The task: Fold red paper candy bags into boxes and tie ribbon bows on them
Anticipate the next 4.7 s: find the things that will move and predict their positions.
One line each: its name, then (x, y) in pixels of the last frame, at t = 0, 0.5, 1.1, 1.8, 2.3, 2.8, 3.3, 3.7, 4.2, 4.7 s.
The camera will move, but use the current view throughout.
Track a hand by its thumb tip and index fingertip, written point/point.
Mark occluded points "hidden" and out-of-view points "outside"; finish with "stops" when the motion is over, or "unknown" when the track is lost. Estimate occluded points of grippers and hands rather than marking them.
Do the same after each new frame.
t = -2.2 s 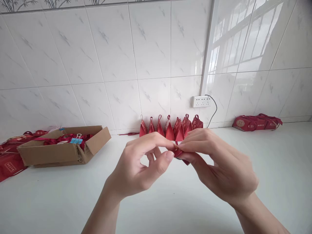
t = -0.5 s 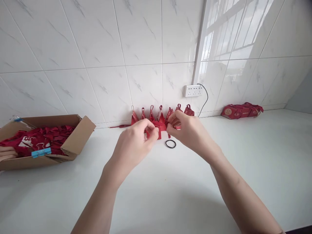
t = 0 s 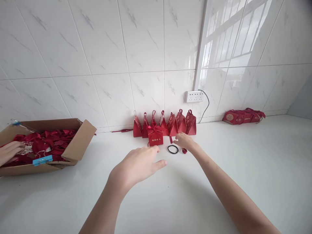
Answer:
red gift box with ribbon bow and cord handles: (156, 136) (152, 138) (152, 168) stops
left hand: (165, 159)/(159, 155) (178, 180)/(170, 176) (147, 148)/(138, 158) (141, 157)/(138, 164) (141, 158)/(140, 158) (137, 152)/(137, 154) (127, 147)/(127, 149) (111, 145)/(110, 145) (97, 149)/(102, 148) (144, 157)/(146, 157)
right hand: (175, 142)/(176, 144) (152, 140)/(155, 131) (161, 151)/(173, 166) (156, 167)/(160, 180) (157, 172)/(164, 177) (176, 159)/(181, 162) (199, 147)/(204, 151) (209, 142)/(214, 149) (215, 136)/(217, 151) (167, 157)/(170, 159)

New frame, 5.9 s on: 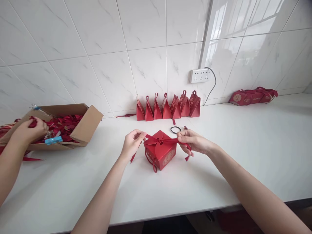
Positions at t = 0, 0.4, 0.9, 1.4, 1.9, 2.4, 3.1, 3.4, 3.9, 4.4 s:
red gift box with ribbon bow and cord handles: (160, 151) (160, 152) (160, 153) (158, 154) (156, 156) (159, 153) (161, 152) (162, 151) (162, 153) (169, 153)
left hand: (146, 132)/(144, 138) (147, 135)/(143, 141) (145, 139)/(135, 146) (123, 120)/(119, 131) (142, 102)/(147, 93) (134, 99)/(141, 107) (157, 144)/(148, 151) (154, 143)/(149, 152) (152, 146)/(144, 154) (160, 147)/(154, 156)
right hand: (177, 140)/(185, 144) (178, 135)/(189, 142) (184, 153)/(192, 155) (185, 121)/(181, 120) (156, 100)/(166, 116) (177, 103)/(189, 122) (170, 152)/(179, 150) (172, 146)/(178, 150) (175, 148)/(177, 151) (179, 143)/(178, 145)

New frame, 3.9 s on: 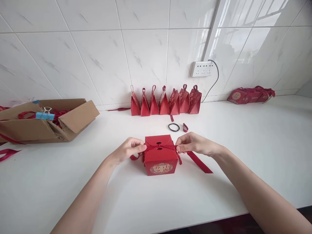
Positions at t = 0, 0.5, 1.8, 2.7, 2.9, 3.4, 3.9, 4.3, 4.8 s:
red gift box with ribbon bow and cord handles: (160, 155) (169, 156) (168, 160) (164, 159) (163, 159) (163, 160) stops
left hand: (149, 146)/(139, 156) (158, 148)/(151, 158) (165, 141)/(172, 147) (171, 130)/(168, 130) (165, 135)/(162, 136) (165, 139)/(161, 148) (165, 138)/(163, 148) (161, 138)/(160, 148) (154, 140)/(150, 153)
right hand: (176, 149)/(178, 153) (182, 145)/(181, 147) (167, 138)/(164, 140) (164, 140)/(163, 144) (165, 139)/(163, 141) (164, 138)/(163, 141) (166, 138)/(165, 140) (165, 145)/(165, 145) (172, 144)/(168, 149)

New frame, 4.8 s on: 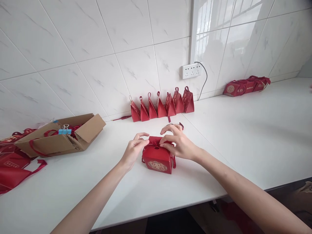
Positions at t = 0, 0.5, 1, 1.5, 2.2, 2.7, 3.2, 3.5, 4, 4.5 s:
red gift box with ribbon bow and cord handles: (158, 157) (160, 158) (161, 164) (162, 164) (164, 163) (162, 161) (160, 167) stops
left hand: (149, 140)/(147, 151) (148, 146)/(149, 149) (149, 146)/(150, 149) (149, 143)/(151, 148) (155, 139)/(155, 145) (153, 149)/(150, 143) (147, 154)/(148, 151) (148, 155)/(148, 158) (147, 154)/(149, 151) (147, 154)/(149, 154)
right hand: (164, 141)/(161, 146) (164, 149)/(162, 151) (163, 157)/(163, 159) (162, 162)/(160, 166) (166, 162)/(166, 166) (164, 137)/(162, 137) (165, 147)/(172, 150) (168, 157)/(172, 156) (165, 148)/(166, 149) (166, 148)/(166, 150)

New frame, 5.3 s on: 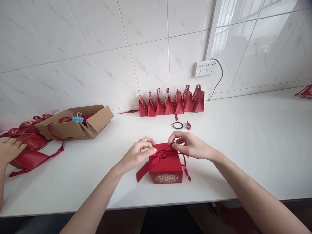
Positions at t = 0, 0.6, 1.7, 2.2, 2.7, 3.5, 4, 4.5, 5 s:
red gift box with ribbon bow and cord handles: (165, 164) (165, 165) (156, 133) (159, 135) (160, 134) (161, 134) (162, 135) (163, 136) (161, 133)
left hand: (157, 148)/(151, 158) (153, 152)/(149, 160) (154, 133)/(148, 135) (159, 137)/(150, 140) (159, 136)/(151, 139) (161, 138)/(151, 137) (163, 140)/(151, 137) (164, 142)/(153, 137) (155, 133)/(152, 139)
right hand: (171, 145)/(171, 147) (170, 150)/(174, 153) (164, 131)/(165, 132) (164, 134)/(167, 134) (169, 131)/(166, 128) (165, 132)/(169, 137) unknown

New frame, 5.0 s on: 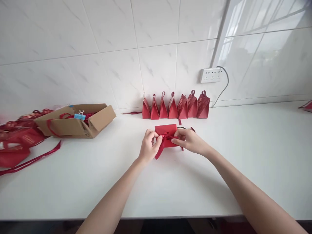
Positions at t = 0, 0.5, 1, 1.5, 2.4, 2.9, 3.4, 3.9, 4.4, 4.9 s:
red gift box with ribbon bow and cord handles: (166, 136) (166, 135) (166, 136) (167, 136) (166, 137) (165, 138) (168, 143) (193, 117) (170, 129) (166, 134)
left hand: (160, 136)/(157, 142) (162, 136)/(155, 140) (161, 136)/(153, 140) (165, 138)/(155, 139) (164, 135)/(154, 140) (164, 136)/(154, 140) (150, 134)/(149, 130) (151, 134)/(150, 134) (146, 127)/(150, 131) (151, 128)/(151, 132)
right hand: (172, 139)/(177, 142) (172, 134)/(177, 139) (173, 135)/(175, 138) (174, 132)/(175, 127) (174, 130)/(180, 131) (171, 150)/(172, 123) (172, 146)/(174, 121) (195, 115)/(179, 121) (170, 142)/(185, 118) (169, 144)/(177, 124)

